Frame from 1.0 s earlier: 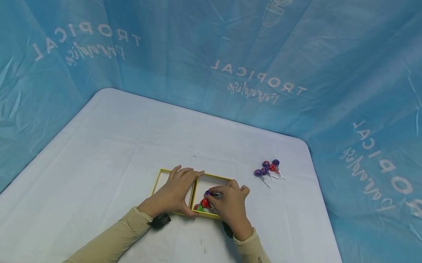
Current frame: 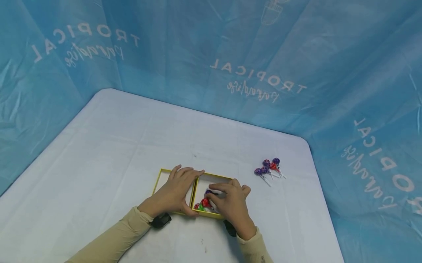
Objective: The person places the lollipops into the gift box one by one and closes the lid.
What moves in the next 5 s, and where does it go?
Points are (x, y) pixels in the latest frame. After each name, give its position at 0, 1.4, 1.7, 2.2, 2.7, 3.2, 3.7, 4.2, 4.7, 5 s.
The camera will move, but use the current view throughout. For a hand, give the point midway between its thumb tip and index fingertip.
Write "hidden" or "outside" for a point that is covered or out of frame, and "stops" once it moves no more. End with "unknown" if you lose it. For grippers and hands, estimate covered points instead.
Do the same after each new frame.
right hand: (208, 192) (242, 172) (256, 170) (260, 170) (262, 171) (263, 172) (263, 172) (264, 171) (259, 171) (259, 172)

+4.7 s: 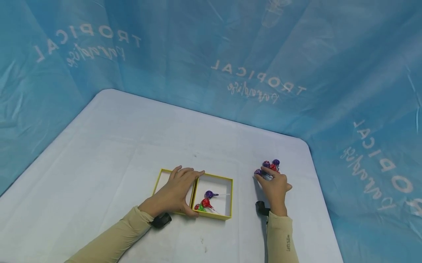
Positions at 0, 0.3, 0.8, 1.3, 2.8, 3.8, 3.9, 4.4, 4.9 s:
purple lollipop: (257, 172) (257, 173) (259, 173) (258, 173) (247, 170) (236, 171) (235, 171) (229, 174) (221, 178)
right hand: (259, 171) (259, 172) (260, 173) (260, 173) (247, 170) (236, 172) (234, 172) (229, 175) (221, 180)

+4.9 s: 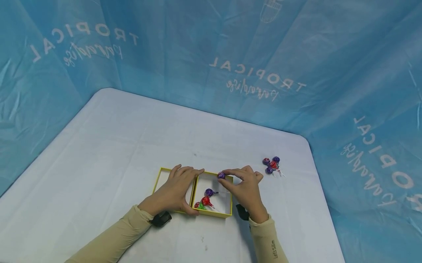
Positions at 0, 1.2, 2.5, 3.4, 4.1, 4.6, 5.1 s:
purple lollipop: (221, 176) (210, 183) (209, 187) stops
right hand: (221, 178) (210, 185) (209, 187) (209, 186) (209, 186) (211, 186) (211, 183)

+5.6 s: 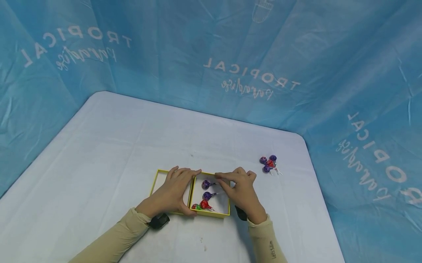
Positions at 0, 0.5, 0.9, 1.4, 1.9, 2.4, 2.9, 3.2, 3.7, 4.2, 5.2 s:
purple lollipop: (266, 169) (266, 169) (266, 169) (266, 169) (266, 169) (268, 170) (266, 170) (265, 170) (259, 166) (237, 166) (219, 173)
right hand: (217, 179) (235, 171) (252, 165) (267, 166) (272, 168) (274, 170) (269, 171) (268, 171) (260, 167) (239, 167) (220, 176)

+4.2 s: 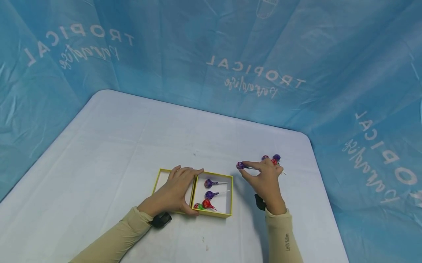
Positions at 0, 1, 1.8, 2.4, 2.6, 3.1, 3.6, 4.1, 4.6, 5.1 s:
purple lollipop: (240, 166) (221, 173) (210, 183) (208, 186) (208, 187) (208, 187) (207, 189) stops
right hand: (242, 167) (222, 176) (210, 185) (210, 189) stops

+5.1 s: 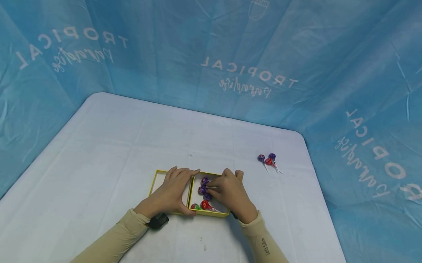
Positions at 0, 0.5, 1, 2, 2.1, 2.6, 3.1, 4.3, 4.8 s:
right hand: (207, 190) (211, 183) (225, 171) (261, 159) (261, 159) (266, 156) (268, 157) (264, 157) (264, 157)

